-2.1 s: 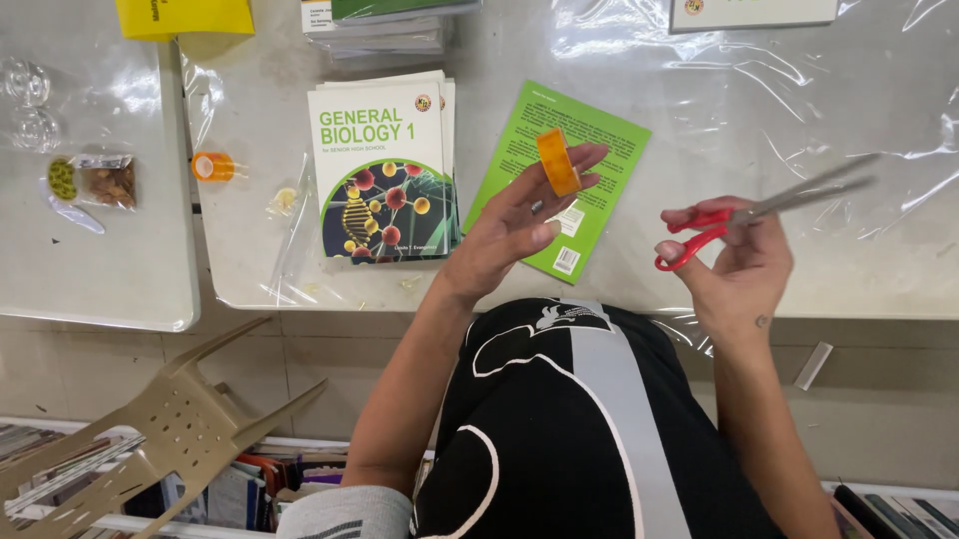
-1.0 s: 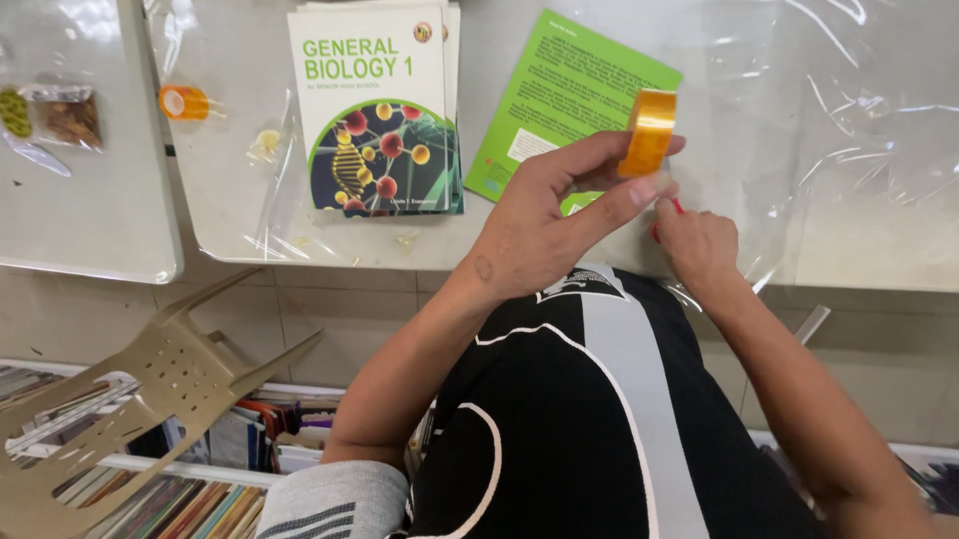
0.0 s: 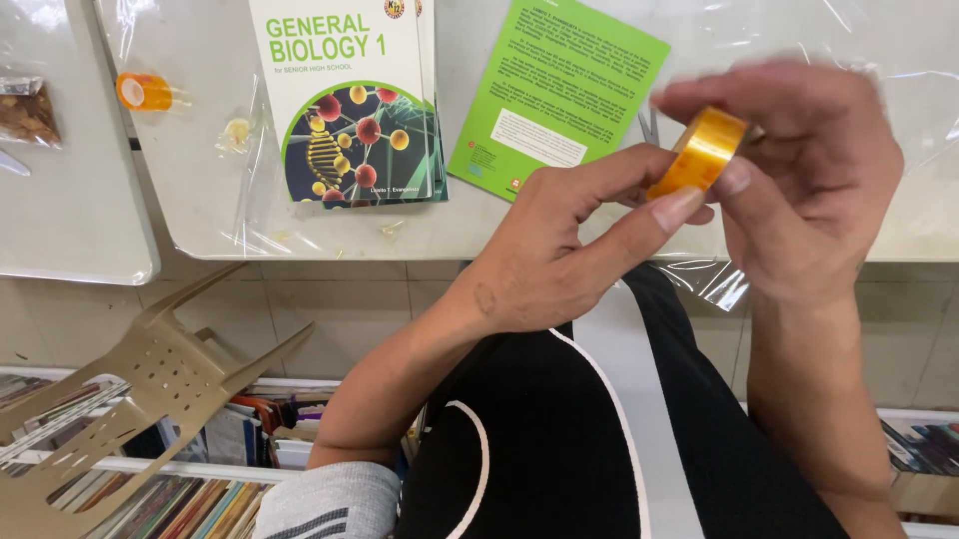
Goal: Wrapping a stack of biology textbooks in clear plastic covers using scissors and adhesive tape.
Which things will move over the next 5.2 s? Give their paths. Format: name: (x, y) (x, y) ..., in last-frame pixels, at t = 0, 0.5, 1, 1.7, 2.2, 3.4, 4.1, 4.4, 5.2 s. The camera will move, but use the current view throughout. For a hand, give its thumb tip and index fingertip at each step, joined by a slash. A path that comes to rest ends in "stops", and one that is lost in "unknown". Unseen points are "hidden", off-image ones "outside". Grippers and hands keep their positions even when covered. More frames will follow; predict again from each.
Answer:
orange adhesive tape roll: (701, 157) (696, 166) (686, 143) (655, 139) (653, 135) (619, 141) (612, 84) (616, 91) (603, 75)
strip of clear tape: hidden hidden hidden hidden hidden (708, 176) (683, 147) (676, 158) (643, 155)
left hand: (681, 208)/(695, 194) (679, 205)/(684, 189) (676, 201)/(674, 153) (647, 194)/(644, 148) (659, 197)/(648, 145) (691, 212)/(627, 191) (696, 198)/(640, 76) (693, 212)/(628, 87) (673, 200)/(635, 52)
right hand: (735, 164)/(756, 55) (713, 166)/(733, 120) (720, 181)/(741, 153) (723, 153)/(738, 141) (695, 147)/(704, 150) (821, 201)/(838, 212) (730, 216)/(710, 231) (781, 222)/(776, 243) (655, 256)/(656, 268)

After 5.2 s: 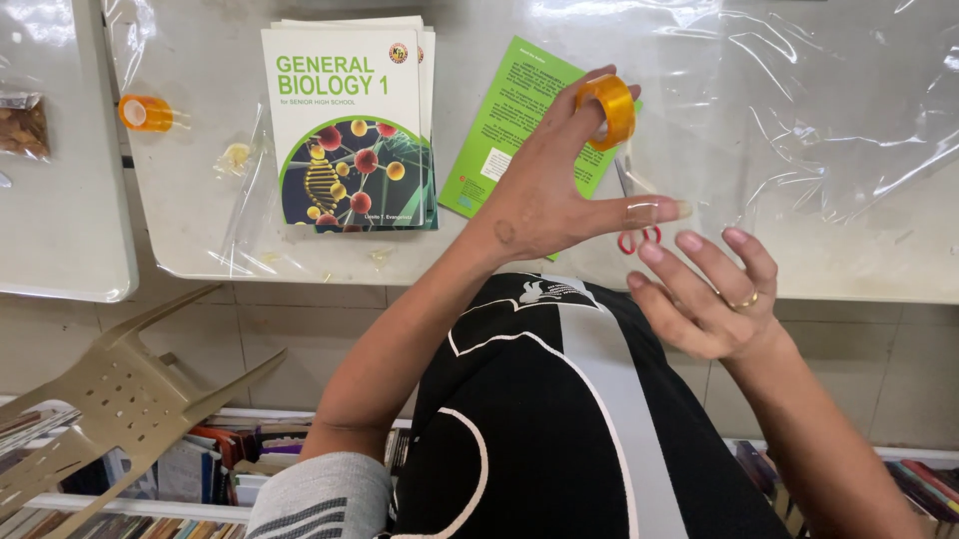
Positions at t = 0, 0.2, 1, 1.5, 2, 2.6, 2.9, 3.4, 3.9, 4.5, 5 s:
orange adhesive tape roll: (605, 112) (599, 104) (621, 121) (604, 163) (586, 179) (588, 202) (586, 194) (494, 139) (467, 114) (493, 81) (449, 9)
red-handled scissors: (632, 202) (632, 202) (636, 212) (649, 204) (698, 326) (692, 305) (706, 303) (630, 232) (637, 221) (651, 244) (651, 244)
strip of clear tape: (637, 180) (623, 185) (628, 215) (586, 264) (560, 269) (548, 287) (536, 300) (479, 259) (457, 211) (458, 169) (380, 189)
left hand: (664, 216)/(630, 96) (648, 221)/(627, 85) (646, 273)/(659, 90) (598, 336)/(643, 147) (544, 326)/(566, 205) (533, 349)/(566, 230) (536, 340)/(561, 221) (504, 282)/(508, 112) (477, 222)/(495, 91) (490, 197)/(485, 94) (383, 191)/(390, 122)
right hand: (644, 270)/(646, 278) (660, 258)/(661, 237) (628, 242)/(652, 215) (643, 232)/(654, 206) (757, 407)/(674, 321) (739, 372)/(665, 319) (737, 364)/(681, 321) (633, 264)/(647, 244) (600, 220)/(614, 203) (491, 100)/(518, 90) (446, 19)/(461, 2)

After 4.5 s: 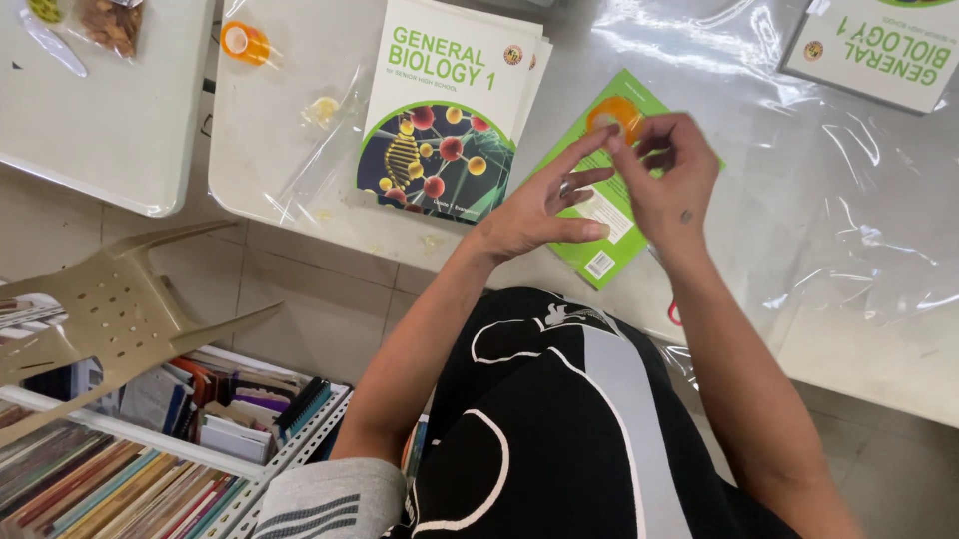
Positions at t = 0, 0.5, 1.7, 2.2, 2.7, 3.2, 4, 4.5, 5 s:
orange adhesive tape roll: (613, 120) (564, 27) (580, 34) stops
red-handled scissors: (674, 308) (674, 308) (674, 308) (670, 285) (676, 297) (828, 356) (857, 362) stops
General Biology 1 textbook: (614, 180) (614, 180) (614, 180) (614, 180) (614, 180) (614, 180) (636, 197) (649, 200) (749, 260)
strip of clear tape: (566, 198) (481, 195) (604, 169) (576, 242) (590, 243) (545, 220) (585, 199) (612, 184) (709, 275)
left hand: (599, 234)/(609, 132) (492, 200)/(501, 131) (640, 184)/(636, 125) (606, 236)/(601, 209) (615, 235)/(621, 213) (563, 199)/(564, 180) (618, 159)/(580, 175) (639, 187)/(627, 175) (738, 284)/(726, 264)
right hand: (614, 140)/(640, 137) (565, 42)/(583, 31) (673, 237)/(669, 219) (700, 270)/(715, 257) (685, 307)/(707, 303) (831, 377)/(870, 374) (680, 279)/(715, 263) (674, 259)/(680, 241) (858, 306)/(784, 274)

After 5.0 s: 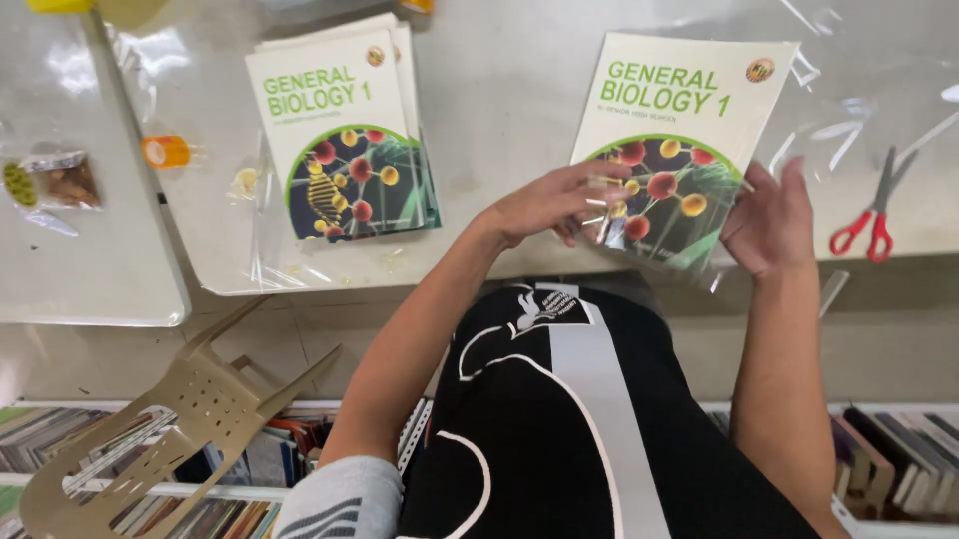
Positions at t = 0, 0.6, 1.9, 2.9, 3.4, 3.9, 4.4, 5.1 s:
General Biology 1 textbook: (677, 150) (605, 150) (622, 188) (618, 181) (612, 186) (606, 188) (613, 178) (607, 178)
clear plastic cover sheet: (652, 142) (652, 142) (682, 181) (667, 169) (665, 167) (671, 172) (606, 172) (607, 178)
strip of clear tape: (599, 195) (545, 196) hidden hidden hidden hidden hidden hidden
left hand: (616, 196)/(625, 172) (563, 201)/(568, 182) (731, 149)/(722, 120) (596, 123)/(588, 76) (689, 161)/(681, 107) (683, 146)/(678, 96) (527, 183)/(509, 166) (547, 119)/(537, 97)
right hand: (800, 155)/(716, 151) (684, 218)/(718, 189) (734, 211)/(735, 214) (714, 158)/(777, 124) (751, 170)/(756, 174) (744, 174)/(762, 174) (650, 226)/(678, 201) (629, 145)/(652, 103)

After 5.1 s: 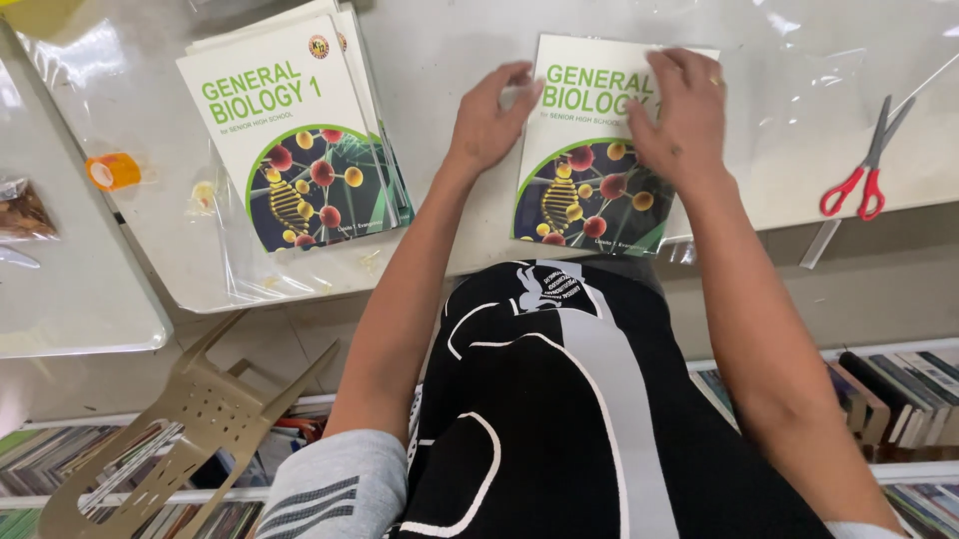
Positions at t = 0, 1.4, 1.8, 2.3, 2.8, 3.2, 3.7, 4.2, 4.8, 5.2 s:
General Biology 1 textbook: (610, 145) (593, 145) (597, 141) (602, 141) (607, 143) (605, 144) (602, 152) (605, 154) stops
clear plastic cover sheet: (610, 145) (607, 147) (612, 144) (618, 145) (624, 147) (639, 151) (636, 158) stops
left hand: (539, 88)/(526, 64) (633, 175)/(622, 140) (619, 170)/(608, 132) (623, 170)/(611, 132) (620, 173)/(609, 138) (629, 177)/(624, 148) (663, 197)/(633, 144) (677, 216)/(630, 147) (655, 215)/(628, 152) (677, 228)/(642, 150)
right hand: (631, 107)/(654, 57) (645, 174)/(666, 171) (658, 168)/(678, 166) (643, 167)/(684, 157) (654, 168)/(688, 148) (651, 183)/(653, 151) (647, 181)/(645, 150) (632, 187)/(632, 156) (639, 188)/(647, 158) (650, 185)/(653, 159)

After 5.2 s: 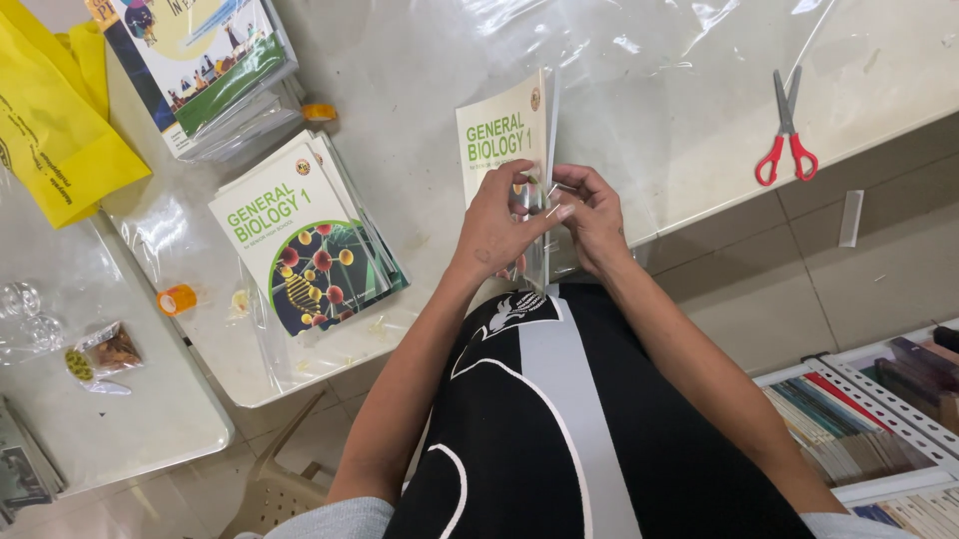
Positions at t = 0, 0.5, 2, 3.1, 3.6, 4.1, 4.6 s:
clear plastic cover sheet: (524, 177) (535, 182) (508, 186) (503, 189) (512, 175) stops
strip of clear tape: hidden (523, 195) (392, 225) hidden hidden hidden hidden
left hand: (564, 216)/(528, 165) (547, 195)/(542, 164) (378, 209)/(420, 162) (485, 271)/(472, 221) (497, 236)/(491, 200) (507, 234)/(497, 193) (513, 243)/(503, 195)
right hand: (555, 192)/(555, 172) (586, 189)/(581, 174) (492, 215)/(493, 208) (446, 227)/(412, 216) (432, 299)/(373, 270) (407, 267)/(391, 262) (419, 280)/(393, 266)

